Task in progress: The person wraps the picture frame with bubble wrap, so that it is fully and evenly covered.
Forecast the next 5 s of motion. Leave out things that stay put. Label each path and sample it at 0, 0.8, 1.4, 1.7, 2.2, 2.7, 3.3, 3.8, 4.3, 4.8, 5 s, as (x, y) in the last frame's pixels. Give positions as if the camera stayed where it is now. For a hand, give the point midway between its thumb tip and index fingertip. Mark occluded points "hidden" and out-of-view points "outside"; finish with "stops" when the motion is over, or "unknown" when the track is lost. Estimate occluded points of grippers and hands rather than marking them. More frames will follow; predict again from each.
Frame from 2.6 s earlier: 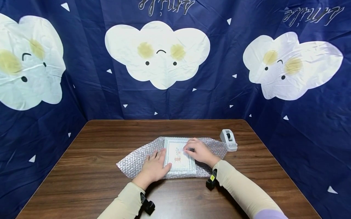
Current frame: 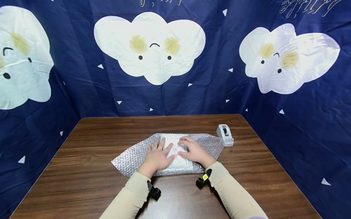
pale mint picture frame: (174, 151) (173, 151) (162, 151) (156, 150) hidden hidden hidden hidden hidden hidden hidden
sheet of bubble wrap: (168, 155) (166, 154) (154, 153) (149, 153) (147, 153) (147, 153) (147, 153) (147, 152) (148, 152) stops
right hand: (173, 149) (180, 140) (194, 133) (197, 132) (198, 133) (198, 134) (195, 137) (194, 137) (195, 133) (196, 130) (196, 128)

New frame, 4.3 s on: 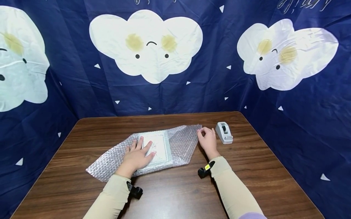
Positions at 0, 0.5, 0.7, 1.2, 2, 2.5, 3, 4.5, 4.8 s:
right hand: (194, 132) (195, 128) (195, 127) (194, 125) (184, 121) (175, 123) (167, 126) (157, 136) (157, 137)

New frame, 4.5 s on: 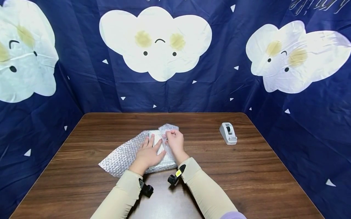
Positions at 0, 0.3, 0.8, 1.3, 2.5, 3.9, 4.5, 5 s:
right hand: (162, 134) (162, 135) (162, 135) (161, 135) (162, 133) (172, 127) (167, 129) (163, 131)

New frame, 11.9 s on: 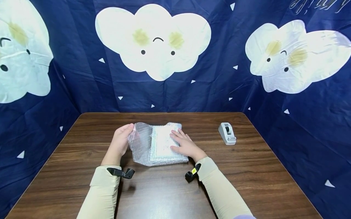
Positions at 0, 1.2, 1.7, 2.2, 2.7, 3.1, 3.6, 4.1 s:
sheet of bubble wrap: (157, 144) (157, 144) (155, 144) (162, 144) (167, 144) stops
left hand: (129, 126) (129, 125) (123, 127) (137, 125) (154, 129) (161, 133) (164, 138) (165, 137)

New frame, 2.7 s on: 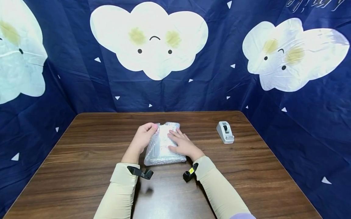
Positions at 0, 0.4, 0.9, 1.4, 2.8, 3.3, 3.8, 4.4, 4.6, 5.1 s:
left hand: (152, 129) (159, 133) (162, 138) (163, 137) (156, 129) (152, 129) (156, 142) (156, 146) (156, 146) unknown

